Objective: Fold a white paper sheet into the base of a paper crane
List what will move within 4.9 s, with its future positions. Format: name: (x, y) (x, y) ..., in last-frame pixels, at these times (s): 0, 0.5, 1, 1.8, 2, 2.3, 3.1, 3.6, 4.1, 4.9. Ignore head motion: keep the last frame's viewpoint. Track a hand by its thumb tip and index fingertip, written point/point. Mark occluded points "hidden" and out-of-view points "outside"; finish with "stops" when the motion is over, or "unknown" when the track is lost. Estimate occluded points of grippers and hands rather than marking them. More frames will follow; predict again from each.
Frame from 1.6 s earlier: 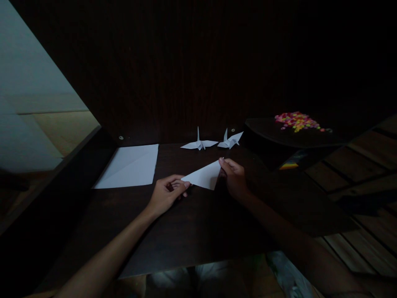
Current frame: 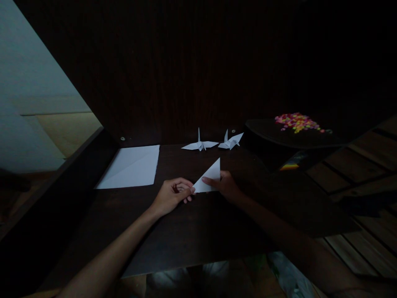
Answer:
white origami paper sheet: (210, 179) (209, 189) (199, 186) (194, 182) (193, 183) (191, 183) (197, 186) stops
left hand: (197, 190)/(195, 189) (200, 198)/(195, 204) (197, 189)/(193, 197) (196, 185)/(194, 189) (197, 184)/(195, 186) (195, 182)/(192, 179) (195, 185)/(195, 184) (191, 181)/(188, 172) (193, 185)/(189, 174) (185, 176)/(189, 189)
right hand: (202, 180)/(206, 180) (210, 168)/(213, 177) (209, 171)/(211, 174) (197, 191)/(194, 178) (197, 193)/(194, 178) (197, 201)/(192, 177) (204, 176)/(201, 179) (205, 173)/(203, 176) (209, 174)/(202, 164) (205, 180)/(202, 168)

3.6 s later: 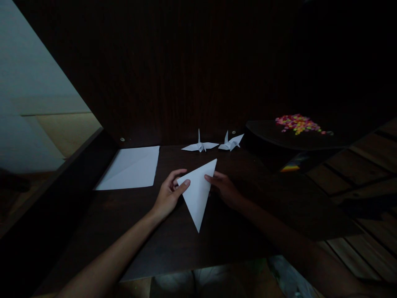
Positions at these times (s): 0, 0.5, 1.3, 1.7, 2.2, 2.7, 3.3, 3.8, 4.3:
white origami paper sheet: (197, 190) (198, 192) (196, 191) (198, 193) (193, 187) (189, 187) (198, 185) (200, 198) (201, 201)
left hand: (191, 182)/(188, 174) (193, 187)/(189, 175) (185, 177)/(188, 191) (187, 180)/(190, 184) (184, 177)/(181, 174) (178, 172)/(176, 169) (192, 186)/(182, 172) (192, 182)/(187, 168) (189, 188)/(183, 175)
right hand: (205, 175)/(203, 178) (209, 175)/(202, 165) (205, 182)/(202, 169) (204, 183)/(201, 171) (203, 184)/(200, 176) (203, 185)/(205, 193) (200, 185)/(205, 189) (194, 198)/(204, 202) (194, 193)/(203, 200)

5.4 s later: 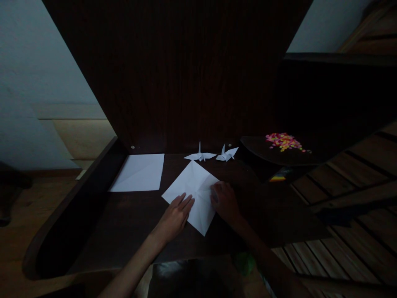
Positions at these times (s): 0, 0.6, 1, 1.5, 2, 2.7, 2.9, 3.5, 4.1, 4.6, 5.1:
white origami paper sheet: (195, 193) (198, 192) (196, 194) (192, 193) (186, 190) (189, 193) (189, 193) (192, 191) (198, 182) (183, 195) (185, 199)
left hand: (186, 211)/(196, 202) (183, 199)/(187, 178) (181, 193)/(174, 167) (176, 192)/(179, 175) (166, 197)/(164, 178) (171, 198)/(173, 175) (180, 203)/(181, 194) (190, 225)/(190, 192) (184, 208)/(192, 199) (172, 199)/(172, 196) (177, 202)/(171, 193)
right hand: (214, 195)/(209, 190) (199, 202)/(194, 195) (198, 210)/(196, 199) (192, 211)/(190, 198) (195, 207)/(194, 195) (207, 202)/(208, 182) (207, 204)/(206, 184) (209, 199)/(207, 186) (225, 185)/(218, 176) (212, 196)/(209, 191) (191, 211)/(189, 197)

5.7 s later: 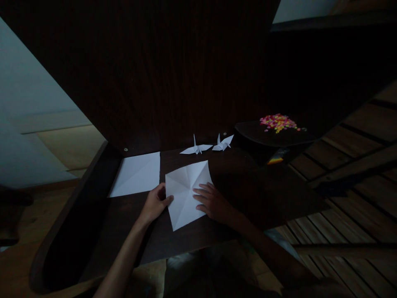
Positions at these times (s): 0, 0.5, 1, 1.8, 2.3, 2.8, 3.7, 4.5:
white origami paper sheet: (189, 191) (192, 198) (196, 198) (197, 188) (199, 183) (199, 184) (190, 191) (190, 191)
left hand: (175, 196)/(173, 189) (174, 207)/(186, 194) (180, 211)/(188, 196) (191, 210)/(194, 194) (195, 199)/(186, 182) (194, 200)/(184, 181) (181, 199)/(169, 181) (181, 198)/(171, 181)
right hand: (198, 207)/(193, 199) (203, 199)/(193, 196) (206, 197)/(206, 199) (212, 183)/(214, 176) (208, 183)/(218, 170) (200, 188)/(206, 176) (203, 195)/(197, 183) (202, 200)/(194, 181)

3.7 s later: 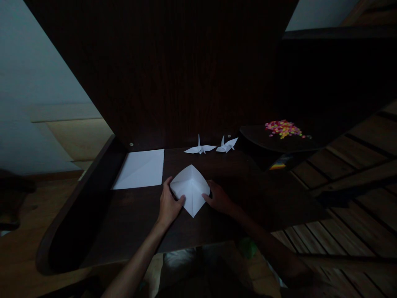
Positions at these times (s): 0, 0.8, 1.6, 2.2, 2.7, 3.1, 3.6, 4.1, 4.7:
white origami paper sheet: (191, 190) (191, 190) (192, 183) (189, 186) (190, 188) (190, 185) (186, 182) stops
left hand: (182, 196)/(171, 178) (182, 196)/(173, 178) (183, 185)/(177, 171) (178, 183)/(171, 170) (179, 187)/(185, 181) (185, 193)/(189, 190) (190, 195)/(188, 193) (186, 189)/(186, 175) (183, 186)/(187, 180)
right hand: (204, 194)/(199, 182) (203, 199)/(195, 180) (203, 190)/(197, 174) (203, 190)/(195, 177) (202, 190)/(193, 178) (202, 190)/(194, 177) (200, 192)/(190, 180) (200, 188)/(191, 178) (203, 188)/(193, 182)

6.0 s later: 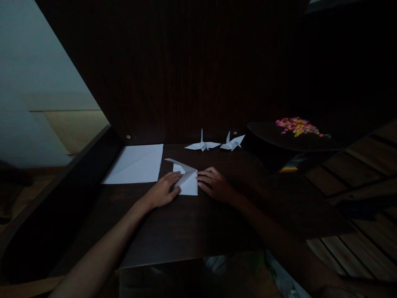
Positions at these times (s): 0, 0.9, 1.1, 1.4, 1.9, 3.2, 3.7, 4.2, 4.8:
left hand: (179, 187)/(184, 180) (179, 188)/(187, 179) (179, 187)/(187, 180) (183, 187)/(189, 178) (182, 189)/(191, 180) (181, 187)/(191, 181) (181, 189)/(190, 183) (183, 193)/(185, 198) (190, 200)/(182, 197)
right hand: (199, 184)/(194, 181) (198, 183)/(194, 177) (198, 183)/(194, 177) (199, 182)/(194, 177) (199, 184)/(195, 179) (200, 197)/(196, 195) (200, 189)/(194, 184) (201, 185)/(195, 175) (201, 184)/(196, 179)

